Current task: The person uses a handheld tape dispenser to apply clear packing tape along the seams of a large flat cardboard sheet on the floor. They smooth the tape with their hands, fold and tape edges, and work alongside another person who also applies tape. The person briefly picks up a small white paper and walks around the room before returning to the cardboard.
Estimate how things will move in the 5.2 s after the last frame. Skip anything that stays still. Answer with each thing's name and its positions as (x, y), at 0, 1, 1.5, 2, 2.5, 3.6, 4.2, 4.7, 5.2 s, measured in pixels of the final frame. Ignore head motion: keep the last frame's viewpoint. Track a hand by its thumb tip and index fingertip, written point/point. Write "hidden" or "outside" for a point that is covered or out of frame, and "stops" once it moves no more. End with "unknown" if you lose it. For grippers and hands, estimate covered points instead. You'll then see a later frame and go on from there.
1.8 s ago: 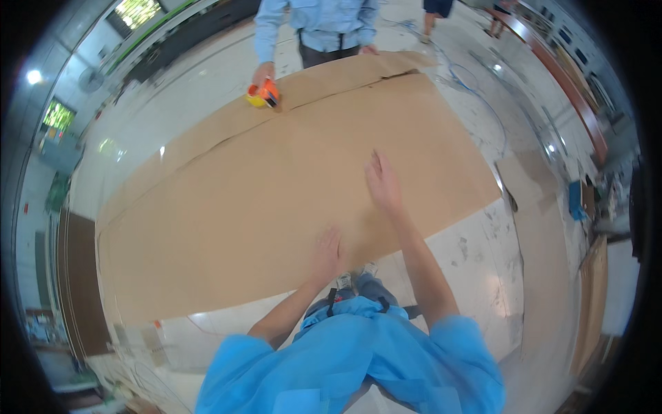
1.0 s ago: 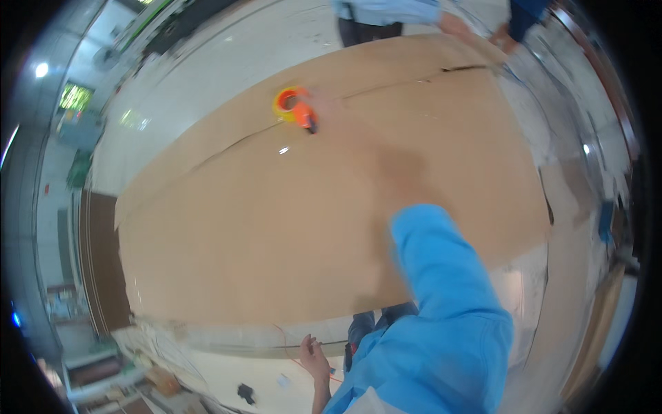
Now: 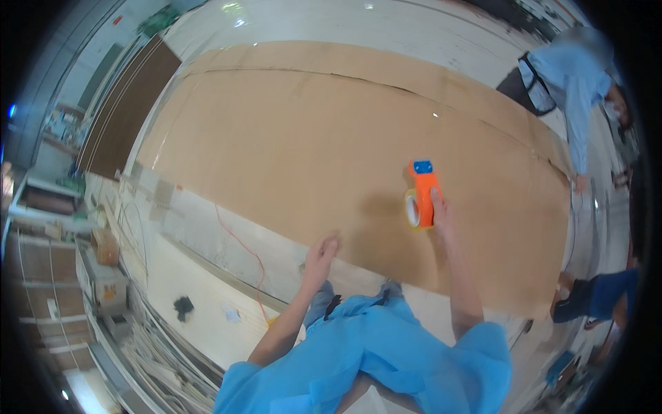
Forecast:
orange tape dispenser with yellow tape roll: (422, 195) (255, 221) (239, 149) (268, 68) (267, 66) (241, 234) hidden hidden hidden
left hand: (333, 242)/(335, 235) (268, 201)/(276, 203) (310, 75)/(308, 78) (340, 40)/(339, 40) (323, 55)/(325, 45) (286, 130)/(288, 113) (294, 124)/(292, 105) (290, 122)/(287, 104) (288, 121)/(285, 104)
right hand: (431, 189)/(423, 195) (267, 245)/(287, 235) (252, 207)/(265, 214) (271, 129)/(283, 134) (274, 114)/(282, 125) (243, 250)/(259, 248) (294, 211)/(289, 203) (320, 219)/(314, 212) (328, 218)/(322, 212)

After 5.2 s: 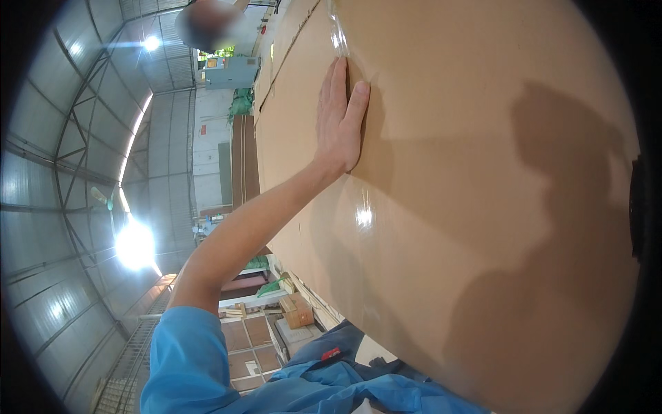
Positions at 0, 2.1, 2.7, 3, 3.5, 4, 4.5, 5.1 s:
orange tape dispenser with yellow tape roll: hidden outside outside outside outside (262, 83) (304, 206) (300, 245)
left hand: (363, 86)/(338, 63) (318, 166)/(321, 156) (312, 163)/(321, 155) (288, 40)/(296, 24) (387, 12)/(399, 2) (319, 122)/(346, 123) (291, 186)/(300, 188) (274, 213)/(282, 213)
right hand: (547, 224)/(534, 214) (352, 186)/(372, 132) outside outside outside (221, 102)/(210, 63) (260, 233)/(257, 198) (277, 264)/(289, 256)

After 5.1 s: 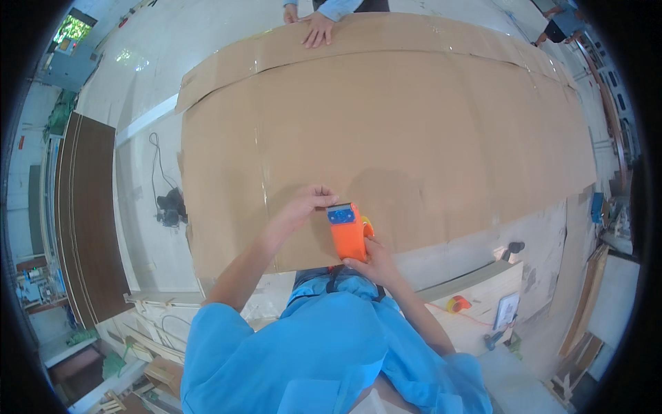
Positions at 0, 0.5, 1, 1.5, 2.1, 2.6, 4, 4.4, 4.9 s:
orange tape dispenser with yellow tape roll: (350, 232) (361, 226) (370, 147) (359, 129) (362, 234) (354, 266) hidden hidden hidden
left hand: (334, 195)/(335, 197) (309, 41)/(305, 41) (321, 8)/(316, 9) (323, 10)/(317, 3) (351, 127)/(350, 101) (352, 156)/(351, 124) (350, 168)/(347, 131) stops
right hand: (348, 258)/(355, 243) (356, 233)/(361, 229) (360, 144)/(366, 149) (353, 121)/(360, 128) (361, 247)/(367, 241) (373, 275)/(369, 265) (386, 197)/(374, 192) (385, 198)/(375, 193) (390, 201)/(380, 196)

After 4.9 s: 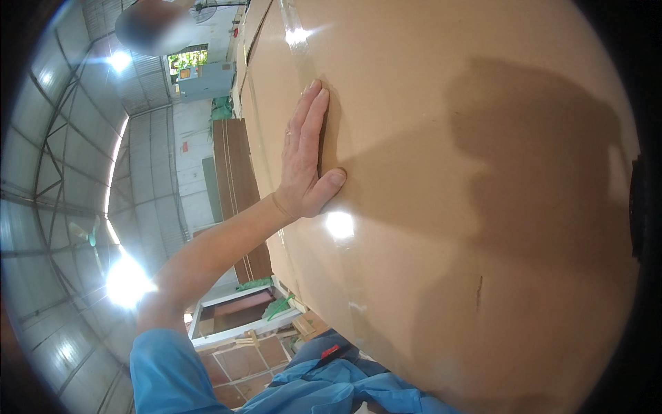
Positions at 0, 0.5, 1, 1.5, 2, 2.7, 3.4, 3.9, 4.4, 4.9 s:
orange tape dispenser with yellow tape roll: hidden hidden outside outside outside outside outside (442, 174) (361, 215) (361, 215)
large brown cardboard sheet: (445, 176) (445, 176) (445, 176) (445, 176) (445, 176) (445, 176) (435, 82) (408, 82) (391, 115) (375, 75)
left hand: (344, 173)/(320, 92) (344, 164)/(320, 85) (376, 158)/(346, 84) (412, 152)/(388, 80) (404, 146)/(388, 88) (280, 216)/(277, 213) (310, 258)/(321, 250) (308, 257)/(321, 246) (318, 260)/(321, 253) (322, 255)/(323, 252)
right hand: (534, 207)/(519, 192) (529, 250)/(517, 237) (443, 301)/(448, 298) (356, 352)/(375, 338) (112, 6)/outside outside outside (389, 119)/(414, 44) (301, 269)/(301, 258) (316, 265)/(314, 257)

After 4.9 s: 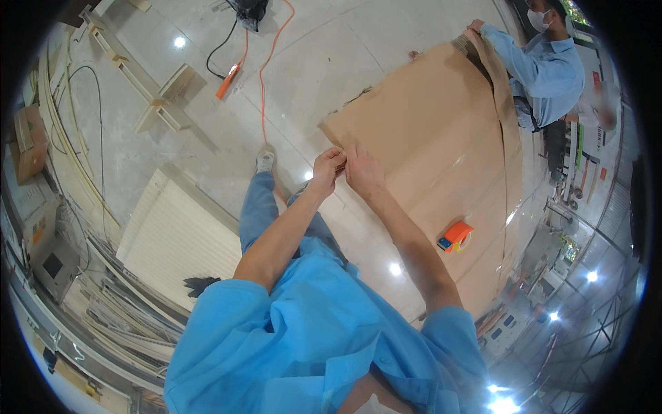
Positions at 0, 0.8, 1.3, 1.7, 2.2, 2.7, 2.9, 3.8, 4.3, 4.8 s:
large brown cardboard sheet: (455, 171) (456, 177) (454, 174) (451, 175) (441, 176) (451, 178) (459, 176) (458, 184) (456, 172) (457, 170)
left hand: (343, 152)/(345, 151) (343, 154)/(349, 153) (352, 164)/(357, 163) (355, 169)/(359, 169) (364, 173)/(363, 172) (356, 172)/(356, 173) (359, 173)/(359, 173) (360, 175)/(361, 172) (367, 171)/(365, 170) (369, 169)/(367, 171)
right hand: (346, 163)/(351, 156) (354, 165)/(358, 162) (362, 174)/(365, 168) (360, 182)/(363, 176) (362, 187)/(368, 184) (361, 185)/(363, 177) (367, 152)/(366, 131) (335, 118)/(336, 115) (345, 116)/(345, 116) (348, 114)/(347, 115)

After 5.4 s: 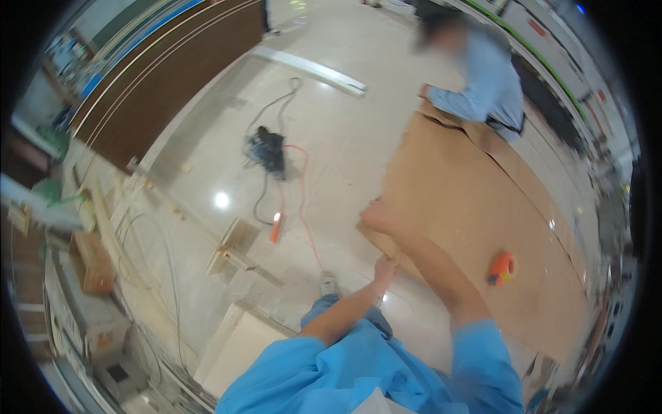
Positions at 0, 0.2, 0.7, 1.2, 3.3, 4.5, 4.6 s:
orange tape dispenser with yellow tape roll: (503, 268) (503, 268) (503, 268) (503, 268) (498, 275) (465, 275) (466, 267)
large brown cardboard sheet: (486, 223) (494, 228) (502, 225) (508, 238) (494, 232) stops
left hand: (399, 255)/(398, 257) (397, 256)/(396, 258) (395, 257)/(394, 257) (390, 252)/(389, 251) (433, 236)/(440, 213) (418, 217)/(436, 211) (415, 214)/(436, 212)
right hand: (369, 221)/(370, 220) (367, 223)/(368, 222) (371, 223)/(371, 224) (388, 233)/(390, 232) (498, 294)/(508, 278) (465, 290)/(469, 291) (464, 279)/(466, 283)

